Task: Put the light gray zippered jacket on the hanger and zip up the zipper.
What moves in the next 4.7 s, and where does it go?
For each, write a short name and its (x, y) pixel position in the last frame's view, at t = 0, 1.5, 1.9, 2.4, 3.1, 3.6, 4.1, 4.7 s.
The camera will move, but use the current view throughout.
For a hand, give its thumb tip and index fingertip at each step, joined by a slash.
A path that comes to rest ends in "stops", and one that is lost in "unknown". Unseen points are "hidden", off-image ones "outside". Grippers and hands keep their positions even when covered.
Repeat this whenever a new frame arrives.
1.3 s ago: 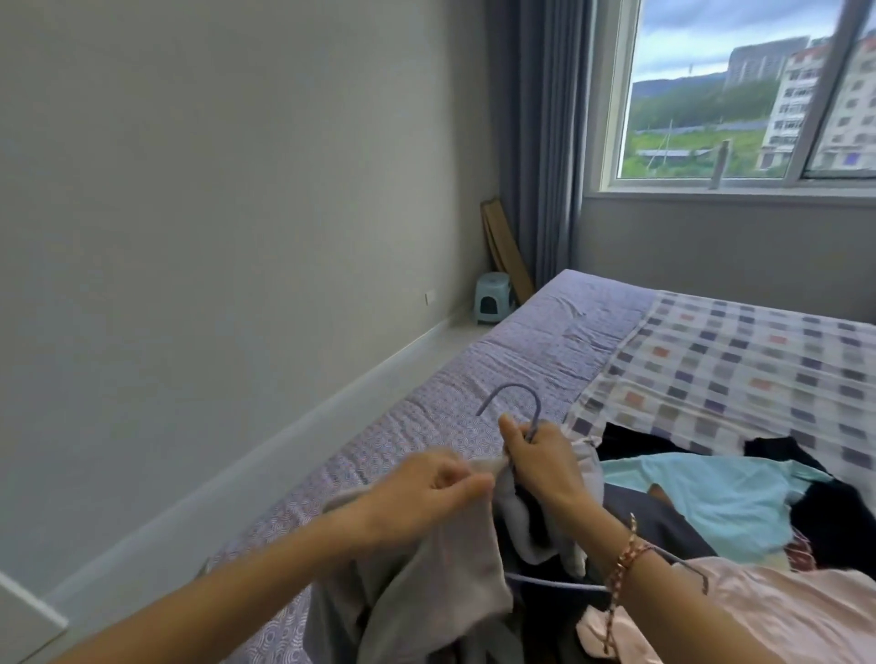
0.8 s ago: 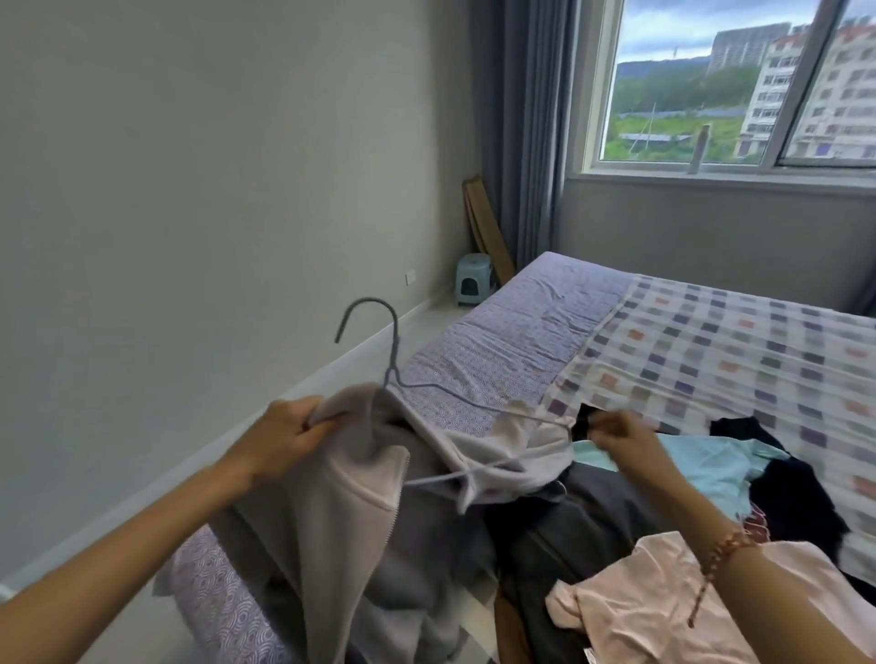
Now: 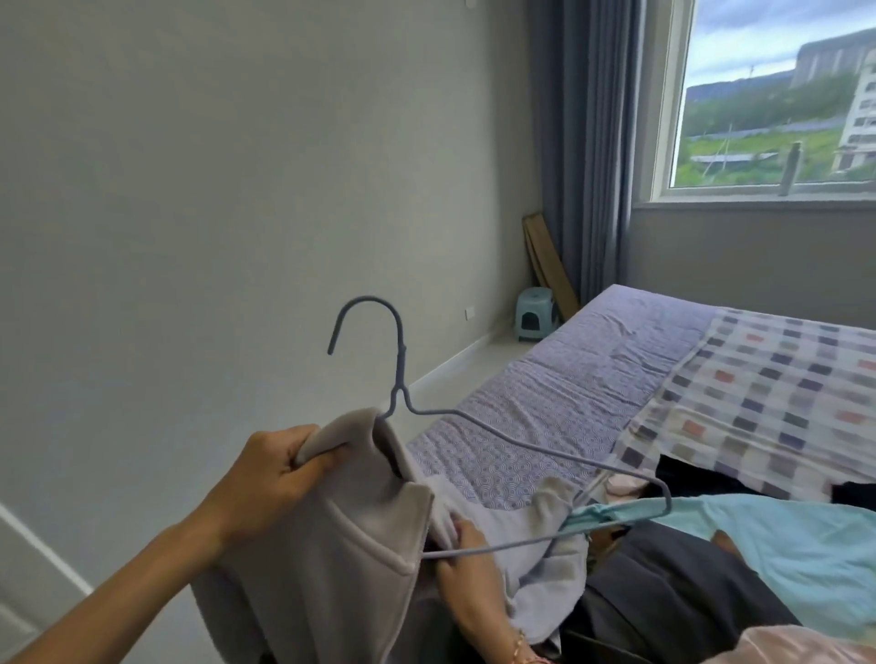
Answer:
light gray zippered jacket: (383, 561) (659, 534) outside outside outside outside outside outside
lavender wire hanger: (401, 404) (666, 282) outside outside (857, 575) stops
left hand: (343, 455)/(318, 456) (604, 321)/(559, 374) (727, 380)/(704, 410) (798, 529)/(778, 514) outside outside outside outside
right hand: (434, 553)/(441, 523) outside outside outside outside outside outside outside

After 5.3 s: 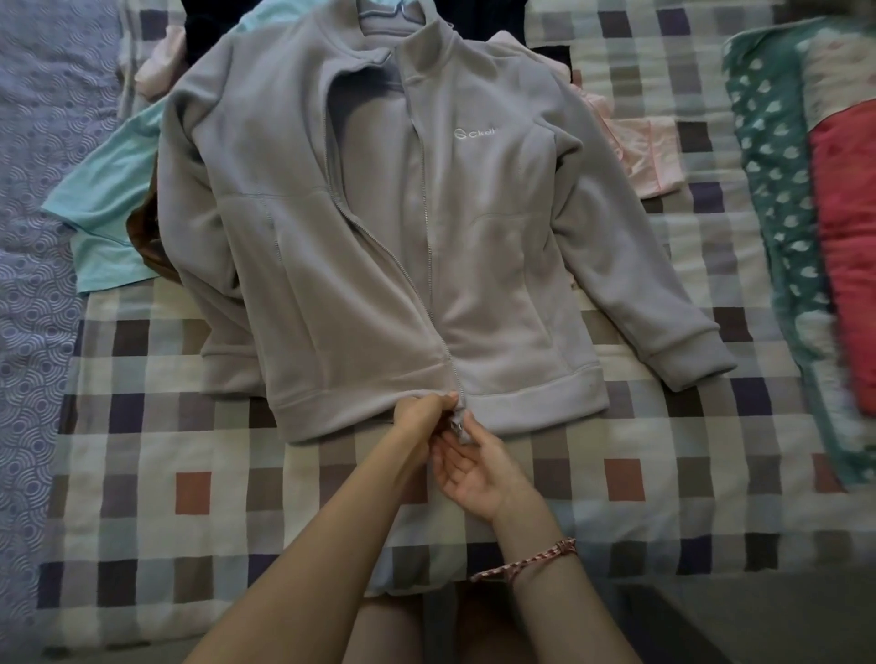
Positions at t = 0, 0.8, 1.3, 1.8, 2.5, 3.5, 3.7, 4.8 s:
light gray zippered jacket: (411, 226) (414, 223) (414, 226) (414, 226) (407, 233) (407, 235) (407, 235) (388, 209)
left hand: (458, 398)/(455, 407) (456, 398)/(450, 410) (459, 395)/(452, 397) (450, 402)/(449, 404) (432, 416)/(437, 424) (429, 419)/(432, 432) (415, 429)/(418, 446) (407, 266)/(397, 284)
right hand: (452, 413)/(429, 429) (442, 403)/(439, 413) (460, 447)/(443, 467) (446, 444)/(452, 452) (441, 427)/(432, 418) (436, 420)/(433, 415) (422, 428)/(419, 430) (404, 258)/(400, 247)

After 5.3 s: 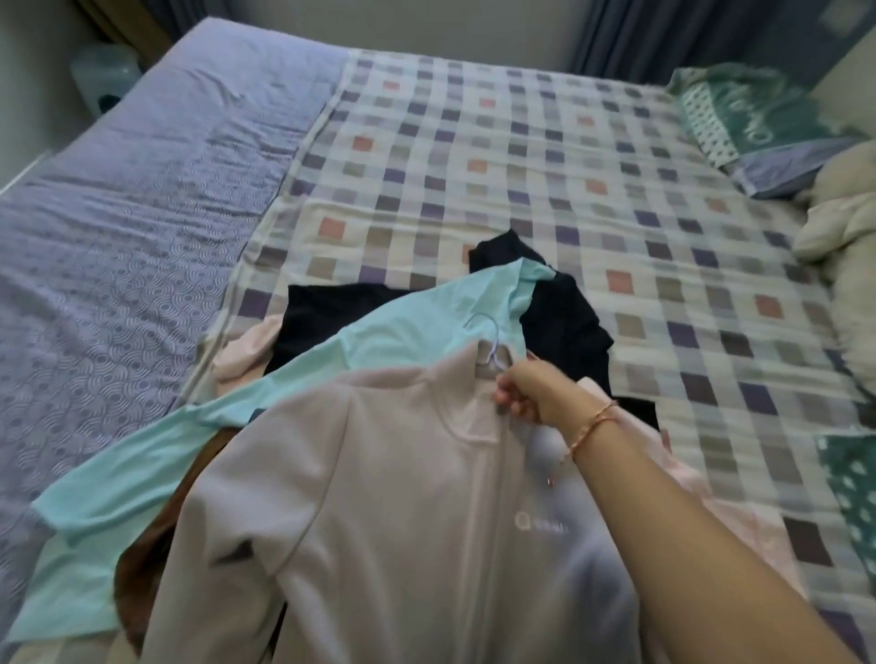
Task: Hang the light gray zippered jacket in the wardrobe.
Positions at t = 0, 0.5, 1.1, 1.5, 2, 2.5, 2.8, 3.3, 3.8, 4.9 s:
lavender wire hanger: (490, 360) (517, 378) (664, 480) hidden hidden hidden hidden hidden hidden hidden

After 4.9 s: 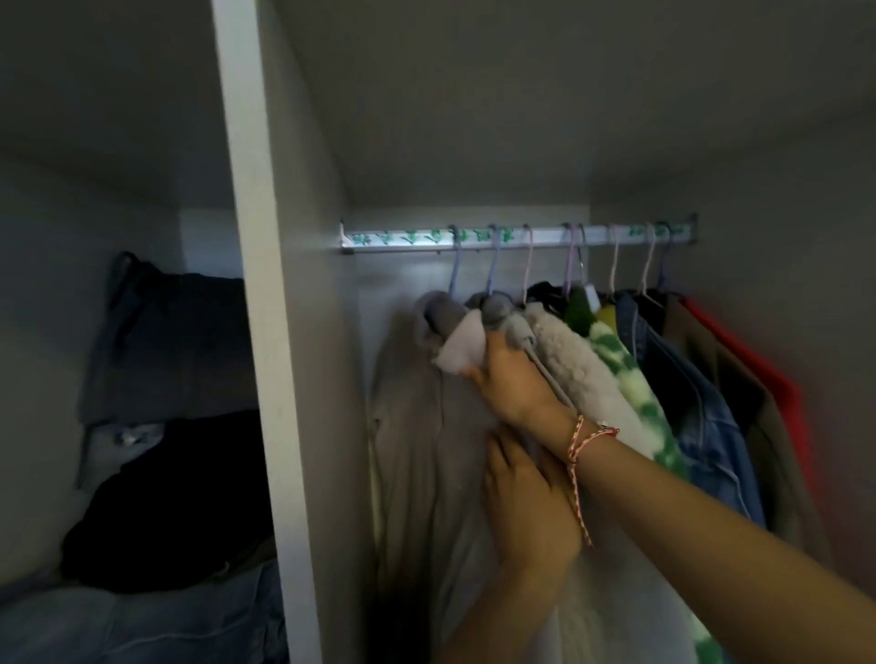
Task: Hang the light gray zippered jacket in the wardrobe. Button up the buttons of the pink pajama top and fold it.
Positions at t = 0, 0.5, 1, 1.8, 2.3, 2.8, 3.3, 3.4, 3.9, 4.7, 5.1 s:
light gray zippered jacket: (438, 479) (479, 553) hidden hidden hidden hidden hidden hidden hidden hidden hidden
right hand: (466, 362)/(485, 331) (680, 640)/(654, 618) unknown

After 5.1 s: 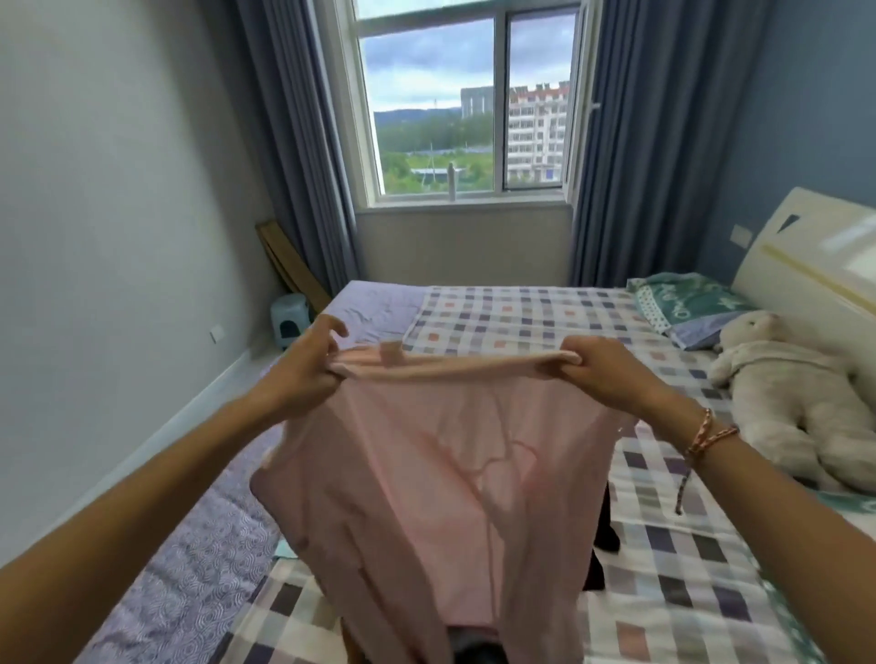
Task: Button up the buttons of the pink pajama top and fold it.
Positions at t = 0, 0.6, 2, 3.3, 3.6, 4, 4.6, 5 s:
pink pajama top: (452, 493) (443, 473) (436, 501) (445, 579) (447, 578) (444, 584) (446, 592) (447, 595)
left hand: (343, 365)/(351, 336) (261, 369)/(271, 385) (400, 546)/(407, 561) (319, 597)/(315, 597) outside outside outside outside
right hand: (542, 366)/(562, 371) (526, 375)/(529, 380) (440, 523)/(434, 518) outside outside outside outside outside

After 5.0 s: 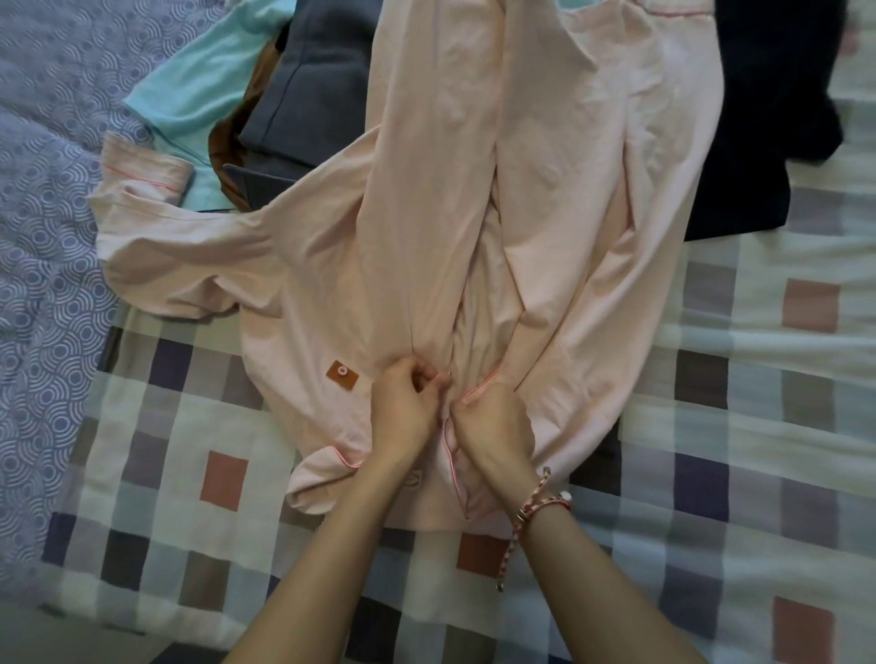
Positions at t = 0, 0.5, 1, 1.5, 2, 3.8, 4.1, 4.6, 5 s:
pink pajama top: (479, 260) (479, 251) (479, 252) (480, 258) (479, 264) (524, 220) (492, 218) (494, 238) (492, 237)
left hand: (444, 372)/(437, 381) (458, 380)/(459, 387) (463, 385)/(459, 393) (453, 368)/(454, 390) (445, 372)/(461, 385) outside (450, 264)/(465, 248) (482, 300)/(464, 295) (472, 279)/(463, 284)
right hand: (457, 384)/(471, 406) (470, 386)/(464, 398) (467, 398)/(465, 406) (464, 390)/(462, 398) (461, 380)/(462, 396) (641, 178)/(656, 170) (483, 212)/(491, 239) (519, 243)/(522, 250) (536, 267)/(540, 277)

